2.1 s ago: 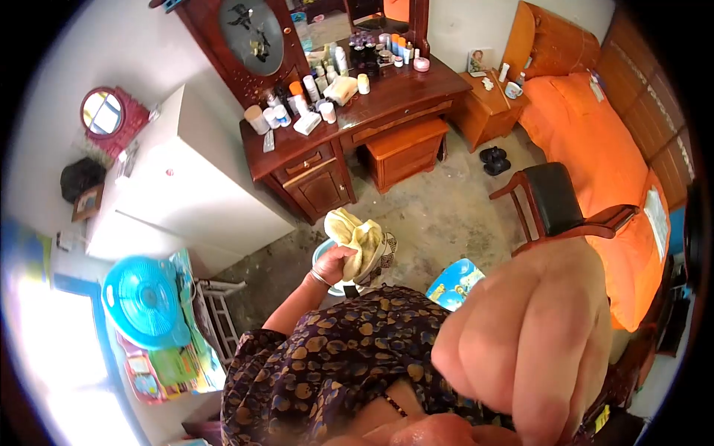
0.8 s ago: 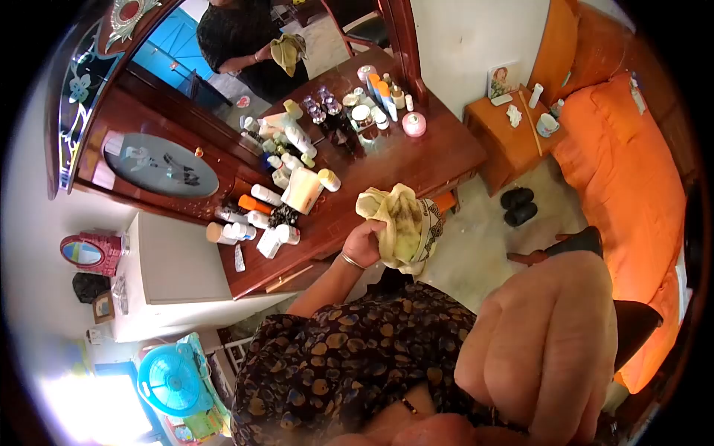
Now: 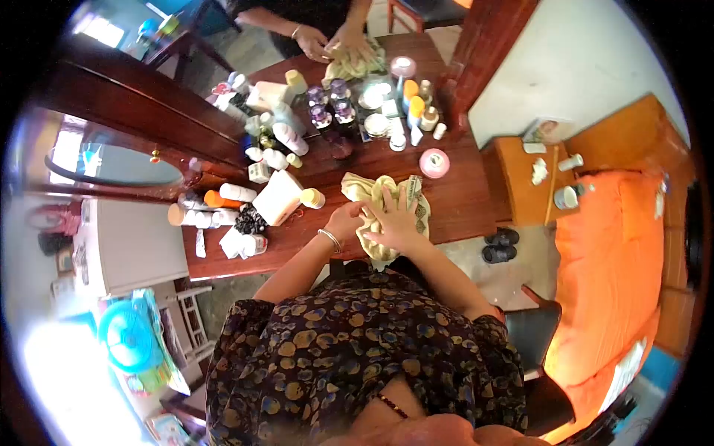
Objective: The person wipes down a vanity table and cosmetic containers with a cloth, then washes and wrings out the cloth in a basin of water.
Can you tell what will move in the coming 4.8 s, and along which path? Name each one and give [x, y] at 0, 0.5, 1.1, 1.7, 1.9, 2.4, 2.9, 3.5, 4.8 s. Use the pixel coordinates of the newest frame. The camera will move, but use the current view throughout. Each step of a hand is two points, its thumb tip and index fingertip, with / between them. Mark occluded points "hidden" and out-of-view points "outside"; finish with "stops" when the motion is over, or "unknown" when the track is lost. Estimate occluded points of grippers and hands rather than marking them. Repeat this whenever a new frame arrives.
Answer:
yellow cloth: [388, 212] [392, 201] [390, 205] [377, 184] [395, 215] [399, 191] [406, 196] [350, 205] [385, 211]
dark red round jar: [340, 146] [340, 147] [341, 151] [360, 173] [388, 188] [375, 177] [390, 199] hidden [361, 217]
left hand: [364, 220]/[365, 203] [355, 157]/[323, 146] [358, 158]/[325, 146] [372, 181]/[362, 161] [398, 216]/[386, 167] [331, 155]/[369, 163] [356, 163]/[384, 164] [348, 181]/[358, 173] [333, 192]/[356, 195]
right hand: [374, 232]/[371, 200] [388, 212]/[380, 192] [387, 215]/[383, 196] [385, 181]/[389, 159] [392, 152]/[380, 156] [391, 179]/[398, 152] [391, 158]/[383, 150] [357, 203]/[354, 176] [385, 188]/[382, 166]

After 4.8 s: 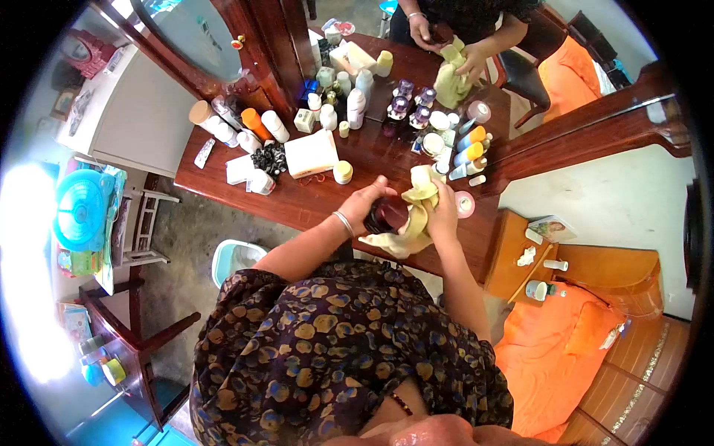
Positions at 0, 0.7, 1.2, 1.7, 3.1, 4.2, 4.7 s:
yellow cloth: [411, 221] [394, 194] [409, 196] [420, 200] stops
dark red round jar: [387, 214] [356, 211] [327, 203] stops
purple-capped dark bottle: [396, 113] [396, 113] [396, 113] [396, 113] [343, 124] stops
purple-capped dark bottle: [419, 119] [419, 119] [419, 119] [419, 119] [368, 132] stops
left hand: [382, 180]/[396, 194] [361, 226]/[354, 197] [324, 215]/[327, 186] [392, 127]/[384, 101] [348, 143]/[339, 124] [333, 142]/[333, 133] [398, 164]/[398, 151]
right hand: [420, 202]/[428, 182] [374, 196]/[368, 167] [393, 198]/[399, 177] [392, 196]/[407, 174] [364, 148]/[376, 127] [404, 137]/[400, 142] [423, 146]/[407, 159]

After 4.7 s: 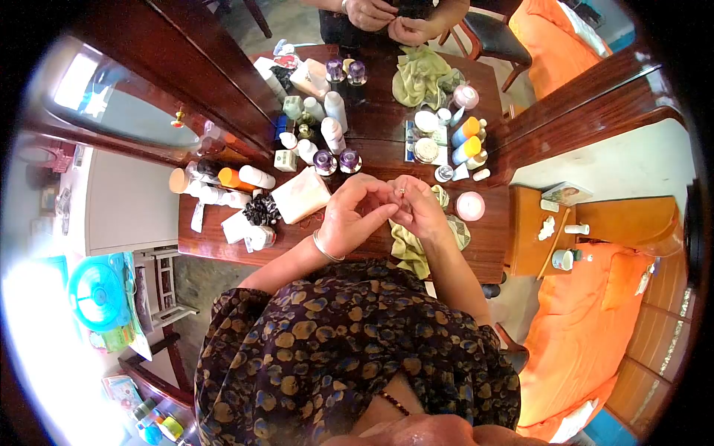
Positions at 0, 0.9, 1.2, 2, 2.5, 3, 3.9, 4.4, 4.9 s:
yellow cloth: [422, 243] [413, 217] [389, 190] [393, 210] [413, 233] [404, 222] [425, 241] [461, 257] [461, 256]
round pink jar: [470, 206] [470, 206] [470, 206] [470, 206] [470, 206] [470, 206] [470, 206] [470, 206] [440, 194]
left hand: [391, 209]/[387, 194] [343, 187]/[347, 188] [338, 186]/[340, 187] [353, 202]/[355, 203] [362, 211]/[364, 214] [359, 206]/[360, 207] [370, 224]/[371, 226] [378, 243]/[379, 244] [392, 262]/[393, 261]
right hand: [413, 180]/[400, 196] [402, 210]/[403, 194] [373, 163]/[361, 148] [393, 180]/[396, 178] [417, 209]/[419, 208] [409, 198]/[411, 188] [444, 219]/[447, 214] [489, 236]/[491, 227] [452, 217]/[454, 205]

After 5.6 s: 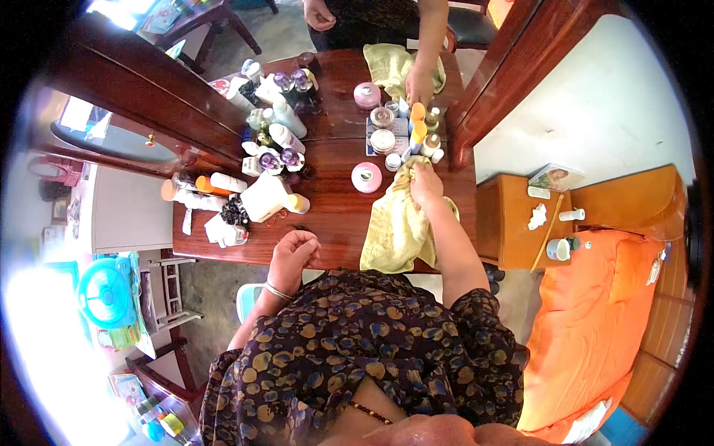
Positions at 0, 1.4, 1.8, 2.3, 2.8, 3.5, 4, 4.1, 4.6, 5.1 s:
yellow cloth: [402, 223] [418, 225] [417, 231] [417, 231] [417, 231] [417, 231] [418, 222] [421, 215] [432, 196] [422, 204]
blue bottle with orange cap: [417, 135] [417, 135] [417, 135] [417, 135] [417, 135] [409, 152] stops
frosted bottle with bronze cap: [431, 145] [431, 145] [431, 144] [412, 163] [395, 168] stops
left hand: [312, 241]/[314, 241] [326, 232]/[327, 231] [324, 236]/[325, 236] [333, 235]/[334, 236] [328, 236]/[330, 237] [334, 236]/[335, 236] [344, 229]/[344, 230] [347, 228]/[348, 229] [351, 218]/[351, 218] [337, 228]/[339, 229]
right hand: [414, 179]/[416, 168] [442, 193]/[445, 179] [429, 154]/[439, 138] [406, 163]/[416, 152] [403, 163]/[418, 152] [407, 161]/[414, 148] [421, 190]/[431, 171] [421, 183]/[423, 164] [425, 164]/[427, 145] [427, 166]/[430, 165]

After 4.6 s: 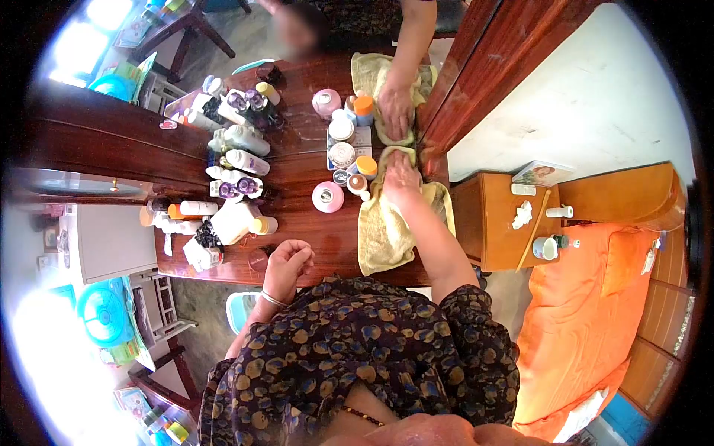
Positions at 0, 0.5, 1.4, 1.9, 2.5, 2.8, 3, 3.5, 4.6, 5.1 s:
yellow cloth: [393, 217] [383, 225] [373, 229] [385, 267] [442, 193] [440, 230] [432, 276] [342, 273] [308, 286] [308, 286]
blue bottle with orange cap: [365, 167] [365, 167] [365, 167] [365, 167] [365, 167] [365, 167] [365, 167] [365, 167] [399, 155] [390, 157]
left hand: [306, 248]/[307, 248] [293, 259]/[296, 260] [284, 263]/[285, 263] [316, 263]/[317, 262] [323, 257]/[323, 256] [338, 253]/[338, 252] [335, 261]/[337, 261] [288, 274]/[290, 274] [268, 279]/[271, 278] [269, 280]/[272, 279]
right hand: [391, 176]/[394, 154] [394, 177]/[398, 175] [396, 180]/[399, 181] [404, 263]/[428, 236] [448, 165]/[445, 149] [445, 208]/[443, 190] [417, 243]/[420, 233] [321, 266]/[313, 250] [401, 145]/[413, 144] [400, 147]/[409, 134]

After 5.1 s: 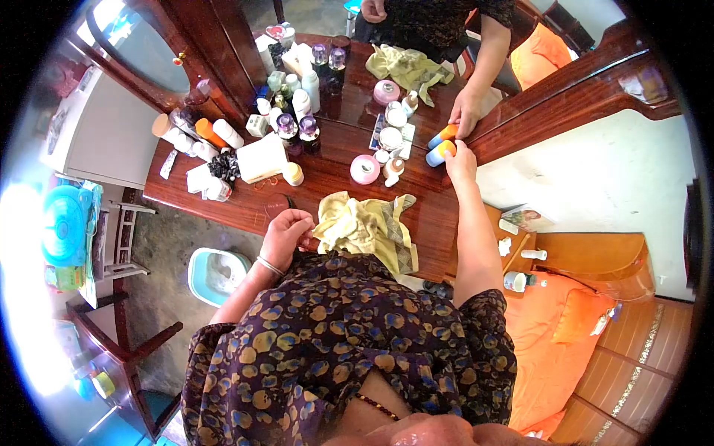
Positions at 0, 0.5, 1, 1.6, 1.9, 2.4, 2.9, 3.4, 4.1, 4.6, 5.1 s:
round pink jar: [365, 169] [365, 169] [365, 169] [365, 169] [365, 169] [365, 169] [365, 169] [362, 168] [414, 170] stops
frosted bottle with bronze cap: [394, 167] [394, 167] [394, 167] [417, 170] [420, 158] [421, 151] stops
small white tube: [392, 181] [392, 181] [392, 181] [401, 183] [407, 169] [414, 166] [422, 163] [430, 160] stops
left hand: [308, 219]/[310, 219] [307, 223]/[308, 224] [310, 224]/[311, 225] [307, 228]/[309, 228] [307, 228]/[308, 228] [305, 225]/[307, 226] [310, 222]/[311, 223] [308, 227]/[310, 227] [305, 230]/[307, 231] [274, 174]/[274, 174] [289, 155]/[290, 149]
right hand: [446, 149]/[455, 143] [449, 150]/[458, 148] [406, 164]/[422, 153] [408, 172]/[424, 165] [414, 161]/[427, 153] [422, 157]/[433, 144] [424, 158]/[433, 144] [354, 182]/[372, 155] [410, 180]/[427, 162] [320, 164]/[328, 143] [302, 149]/[316, 132]

